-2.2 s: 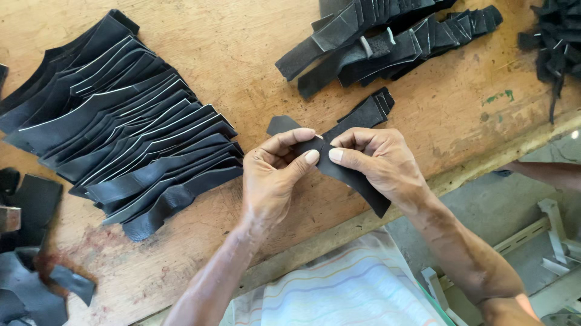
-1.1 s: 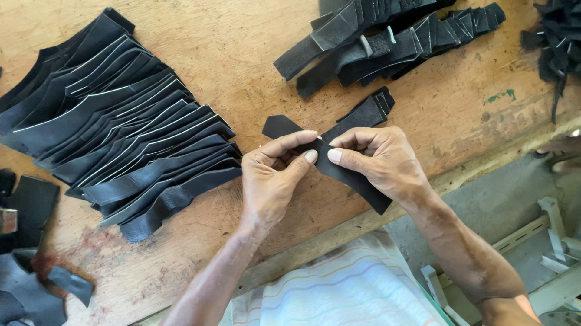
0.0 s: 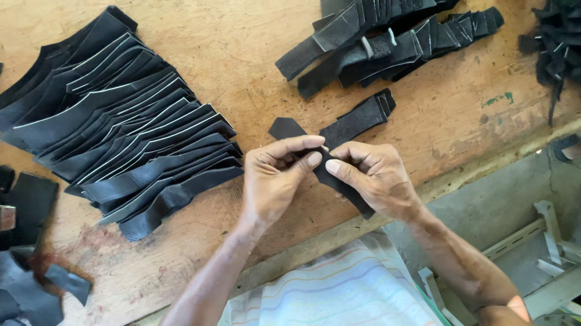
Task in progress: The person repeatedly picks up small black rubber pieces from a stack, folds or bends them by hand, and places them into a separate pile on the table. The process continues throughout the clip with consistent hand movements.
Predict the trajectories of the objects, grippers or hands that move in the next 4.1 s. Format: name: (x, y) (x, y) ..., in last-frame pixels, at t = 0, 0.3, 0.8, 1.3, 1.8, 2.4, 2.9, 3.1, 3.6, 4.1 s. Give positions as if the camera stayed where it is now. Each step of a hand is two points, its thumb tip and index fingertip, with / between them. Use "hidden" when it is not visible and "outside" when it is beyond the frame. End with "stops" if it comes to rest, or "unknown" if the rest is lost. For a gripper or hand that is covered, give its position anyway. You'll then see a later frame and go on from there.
long joined black rubber strip: (323, 167) (324, 165) (317, 194) (175, 190) (172, 200) stops
small stack of black rubber pieces: (360, 119) (360, 119) (360, 119) (360, 119) (352, 125) (353, 138) (353, 137) (342, 150) (335, 134) (335, 134)
short black rubber piece: hidden hidden hidden hidden hidden hidden hidden (333, 123) (304, 161) (308, 173)
short black rubber piece: hidden hidden hidden hidden hidden hidden hidden hidden (322, 132) (332, 153)
left hand: (319, 157)/(320, 140) (324, 159)/(325, 133) (288, 231)/(276, 172) (159, 233)/(143, 217) (246, 212)/(237, 182) (352, 165)/(351, 130) (340, 156)/(348, 126) (329, 126)/(333, 119) (307, 144)/(311, 109) (305, 153)/(296, 143)
right hand: (331, 165)/(325, 165) (331, 161)/(325, 162) (330, 183)/(325, 162) (218, 184)/(218, 173) (352, 120)/(351, 106) (374, 133)/(377, 108) (374, 134)/(378, 105) (372, 136)/(376, 104) (359, 144)/(363, 120) (333, 163)/(337, 141)

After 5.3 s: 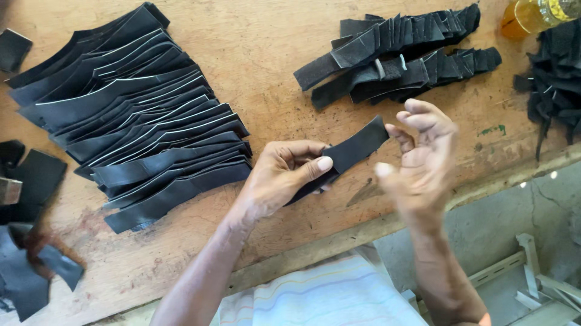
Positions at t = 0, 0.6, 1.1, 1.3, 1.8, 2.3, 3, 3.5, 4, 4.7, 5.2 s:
short black rubber piece: (357, 146) (405, 137) (377, 145) (374, 143) (369, 143) (369, 144) (366, 146) (369, 144) (368, 144) (368, 140) (368, 136)
left hand: (330, 161)/(338, 155) (332, 175)/(338, 147) (328, 170)/(337, 162) (327, 169)/(335, 160) (327, 172)/(335, 160) (327, 172)/(335, 160) (328, 176)/(335, 172) (328, 172)/(333, 169) (329, 169)/(333, 167) (329, 165)/(333, 164) (329, 157)/(331, 158)
right hand: (373, 162)/(411, 125) (385, 147)/(389, 135) (355, 157)/(355, 145) (354, 157)/(354, 147) (351, 158)/(352, 150) (349, 159)/(350, 149) (348, 160)/(351, 152) (347, 161)/(349, 152) (344, 161)/(347, 151) (344, 156)/(346, 149) (340, 158)/(344, 140)

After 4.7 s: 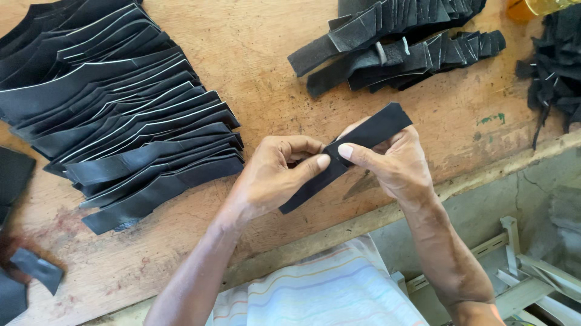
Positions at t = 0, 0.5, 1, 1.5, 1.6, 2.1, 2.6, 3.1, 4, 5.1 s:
short black rubber piece: (311, 185) (316, 184) (380, 187) (380, 189) (378, 183) (371, 180) (374, 186) (368, 184) (366, 185) (379, 186)
short black rubber piece: (370, 132) (373, 128) (316, 122) (316, 128) (313, 126) (304, 130) (304, 123) (301, 120) (302, 119) (310, 127)
left hand: (328, 161)/(332, 159) (329, 152)/(331, 152) (332, 156)/(324, 125) (331, 157)/(322, 122) (329, 156)/(320, 122) (328, 153)/(318, 133) (329, 153)/(316, 123) (326, 150)/(315, 122) (325, 149)/(314, 120) (331, 155)/(324, 131)
right hand: (344, 149)/(346, 142) (340, 153)/(344, 133) (362, 160)/(352, 148) (368, 151)/(352, 148) (364, 153)/(348, 149) (349, 163)/(349, 149) (348, 157)/(339, 155) (343, 154)/(335, 155) (341, 155)/(331, 153) (350, 161)/(342, 160)

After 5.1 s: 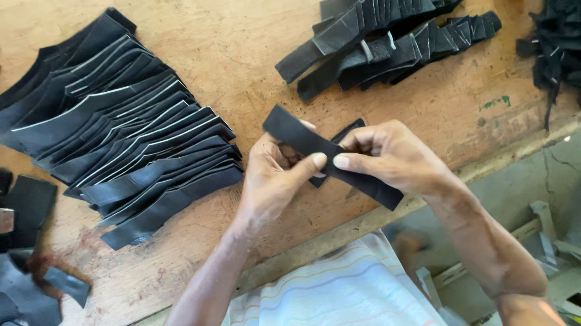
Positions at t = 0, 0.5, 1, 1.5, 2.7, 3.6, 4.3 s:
short black rubber piece: (368, 184) (350, 184) (345, 180) (338, 181) (306, 155) (134, 242) (134, 242)
short black rubber piece: (296, 133) (289, 131) (286, 137) (283, 136) (348, 153) (211, 203) (211, 203)
left hand: (320, 158)/(311, 136) (320, 152)/(319, 137) (323, 151)/(328, 145) (322, 156)/(323, 148) (314, 168)/(317, 150) (215, 217)/(203, 199) (329, 148)/(338, 127)
right hand: (340, 162)/(333, 161) (330, 158)/(326, 168) (332, 165)/(334, 163) (324, 164)/(333, 168) (328, 171)/(330, 153) (361, 153)/(354, 127) (361, 157)/(360, 129)

